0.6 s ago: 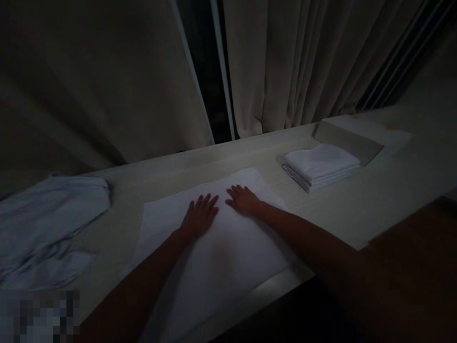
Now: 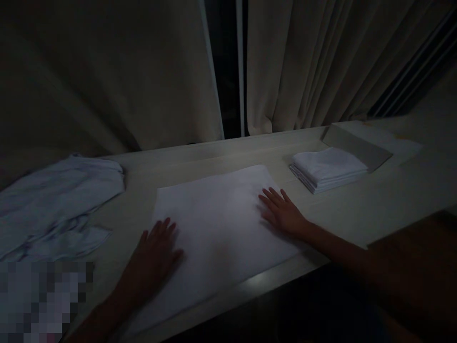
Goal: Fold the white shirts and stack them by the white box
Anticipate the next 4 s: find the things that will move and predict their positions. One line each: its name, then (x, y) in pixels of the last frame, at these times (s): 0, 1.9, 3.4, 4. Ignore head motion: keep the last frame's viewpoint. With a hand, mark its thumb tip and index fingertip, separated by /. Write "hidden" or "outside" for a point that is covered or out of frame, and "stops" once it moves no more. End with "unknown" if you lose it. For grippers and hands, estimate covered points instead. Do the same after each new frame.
white shirt: (218, 238) (222, 236) (231, 246) (230, 248)
left hand: (179, 252)/(175, 227) (160, 225)/(153, 217) (159, 286)/(152, 264) (153, 287)/(152, 270)
right hand: (264, 215)/(260, 197) (272, 191)/(275, 185) (326, 248)/(321, 236) (323, 247)/(319, 236)

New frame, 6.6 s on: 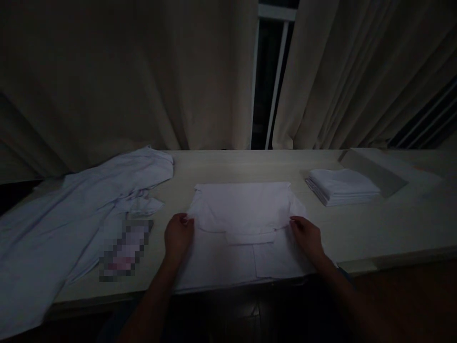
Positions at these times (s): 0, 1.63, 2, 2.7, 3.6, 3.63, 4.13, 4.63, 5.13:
right hand: (293, 223)/(291, 219) (302, 217)/(303, 214) (303, 217)/(303, 214) (303, 217)/(303, 214) (199, 218)/(200, 206) (199, 218)/(199, 206) (199, 216)/(201, 203) (197, 223)/(196, 211) (210, 205)/(209, 200)

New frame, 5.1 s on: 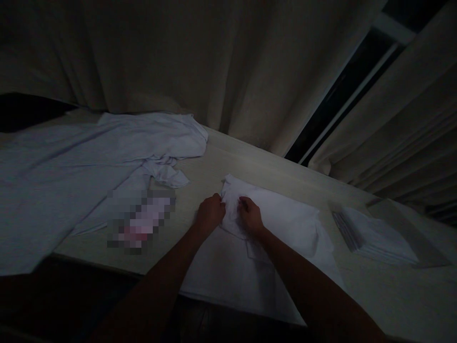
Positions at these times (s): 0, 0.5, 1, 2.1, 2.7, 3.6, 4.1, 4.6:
white shirt: (263, 243) (259, 242) (259, 245) (260, 244) (261, 243) (251, 242) (252, 243) (250, 247)
left hand: (223, 204)/(221, 202) (233, 186)/(227, 181) (232, 187)/(230, 182) (235, 187)/(232, 177) (225, 210)/(216, 202) (212, 211)/(210, 211) (211, 210)/(210, 211) (207, 214)/(205, 214)
right hand: (241, 204)/(239, 197) (242, 202)/(241, 194) (242, 202)/(242, 194) (241, 202)/(241, 193) (242, 198)/(240, 192) (226, 179)/(227, 172) (227, 190)/(225, 181) (221, 185)/(222, 177)

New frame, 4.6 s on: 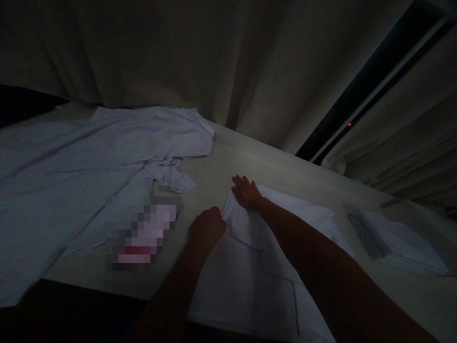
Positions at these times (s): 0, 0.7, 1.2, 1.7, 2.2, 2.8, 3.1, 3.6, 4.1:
white shirt: (270, 259) (294, 254) (302, 251) (311, 253) (308, 253) (303, 253) (301, 253) (297, 251) (302, 253)
left hand: (220, 222)/(217, 220) (249, 226)/(238, 231) (327, 278)/(326, 255) stops
right hand: (233, 187)/(233, 178) (361, 259)/(359, 249) (350, 248)/(353, 246) (353, 238)/(346, 237) unknown

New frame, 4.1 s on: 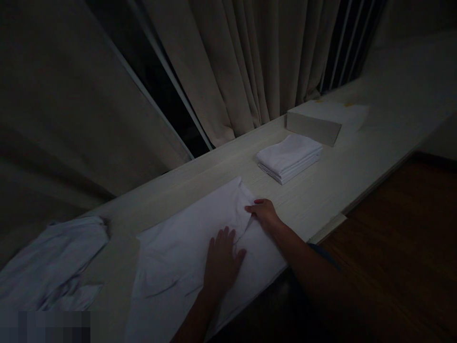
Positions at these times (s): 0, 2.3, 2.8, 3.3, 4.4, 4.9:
white shirt: (207, 255) hidden hidden (215, 259) (208, 267) (208, 267)

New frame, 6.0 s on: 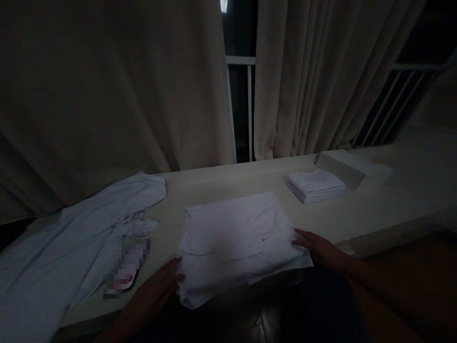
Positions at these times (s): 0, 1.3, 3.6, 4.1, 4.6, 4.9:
white shirt: (237, 244) (235, 232) (235, 220) (234, 217) (234, 228) (235, 224)
left hand: (175, 286)/(186, 278) (177, 256)/(174, 259) (189, 216)/(186, 219) (190, 213)/(188, 220) (186, 232)/(181, 233) (222, 225)/(220, 216)
right hand: (309, 254)/(295, 244) (293, 226)/(296, 221) (278, 199)/(280, 200) (276, 196)/(278, 197) (284, 207)/(286, 205) (250, 215)/(249, 205)

